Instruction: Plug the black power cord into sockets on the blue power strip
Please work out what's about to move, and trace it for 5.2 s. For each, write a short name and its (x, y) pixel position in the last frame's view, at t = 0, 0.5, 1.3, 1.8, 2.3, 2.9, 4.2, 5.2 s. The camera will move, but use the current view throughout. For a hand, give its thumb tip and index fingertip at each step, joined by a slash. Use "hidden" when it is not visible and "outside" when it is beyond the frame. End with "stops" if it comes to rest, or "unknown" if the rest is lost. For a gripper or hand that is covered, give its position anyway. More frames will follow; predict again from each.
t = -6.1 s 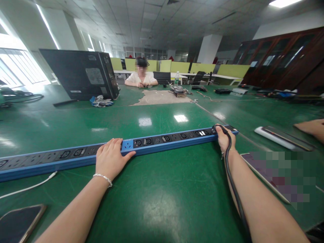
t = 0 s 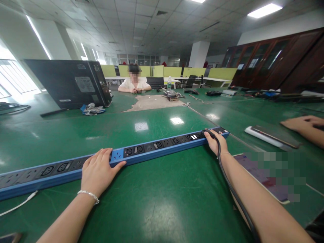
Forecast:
black power cord: (225, 178) (225, 181) (214, 179) (209, 180) (200, 181) (200, 183) (168, 188) (159, 194)
right hand: (205, 133)/(204, 131) (206, 133)/(205, 130) (192, 132)/(191, 128) (187, 134)/(185, 131) (184, 137)/(183, 133) (184, 139)/(183, 135) (147, 142)/(148, 139) (148, 148)/(149, 141)

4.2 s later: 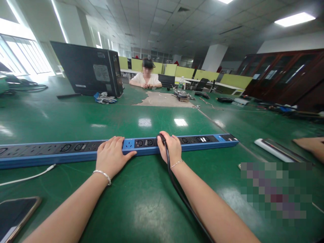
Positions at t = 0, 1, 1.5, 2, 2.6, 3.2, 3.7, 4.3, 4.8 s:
black power cord: (174, 183) (165, 187) (166, 187) (165, 186) (163, 187) (164, 190) (163, 189) stops
left hand: (134, 150)/(124, 138) (134, 150)/(125, 138) (135, 151)/(125, 138) (135, 151)/(129, 138) (159, 149)/(164, 137) (163, 147)/(163, 138) (159, 144)/(162, 140) (161, 145)/(161, 141) (158, 143)/(162, 140)
right hand: (159, 137)/(159, 134) (158, 143)/(160, 136) (156, 142)/(158, 138) (156, 141)/(159, 136) (158, 140)/(158, 139) (159, 145)/(159, 135) (160, 148)/(160, 135) stops

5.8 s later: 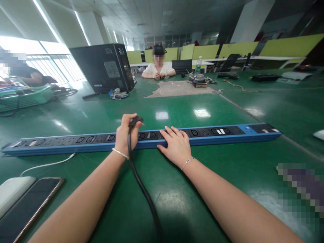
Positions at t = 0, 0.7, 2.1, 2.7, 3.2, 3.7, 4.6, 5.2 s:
black power cord: (136, 175) (106, 178) (121, 185) (112, 177) (77, 182) (77, 183) (78, 185) (80, 187)
left hand: (140, 123)/(136, 116) (131, 133)/(131, 127) (135, 139)/(134, 134) (120, 132)/(115, 126) (92, 133)/(87, 128) (96, 134)/(95, 128) (100, 139)/(99, 132) (101, 141)/(99, 132)

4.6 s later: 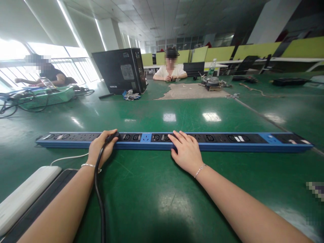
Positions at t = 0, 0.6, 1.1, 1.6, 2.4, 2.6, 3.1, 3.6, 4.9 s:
black power cord: (96, 179) (98, 181) (99, 182) (99, 180) (72, 182) (96, 180) (130, 181) (131, 181) (134, 184)
left hand: (116, 138)/(115, 131) (116, 139)/(116, 131) (118, 140)/(116, 132) (112, 136)/(109, 129) (83, 134)/(74, 128) (118, 135)/(114, 128) (144, 136)/(142, 130) (145, 136)/(143, 130) (147, 140)/(146, 133)

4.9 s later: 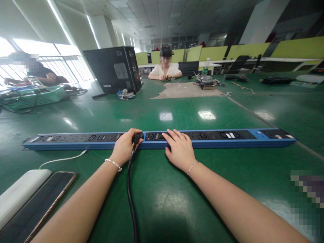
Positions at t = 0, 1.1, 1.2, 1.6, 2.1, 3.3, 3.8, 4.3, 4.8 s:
black power cord: (128, 184) (177, 183) (181, 181) (186, 178) (181, 181) stops
left hand: (141, 139)/(140, 133) (156, 149)/(154, 136) (153, 148)/(152, 137) (152, 147)/(152, 138) (152, 147)/(154, 137) (152, 147)/(154, 136) stops
right hand: (167, 147)/(163, 134) (168, 141)/(163, 133) (170, 138)/(168, 129) (172, 134)/(173, 126) (167, 135)/(167, 127) (168, 134)/(167, 131) (167, 136)/(168, 130) stops

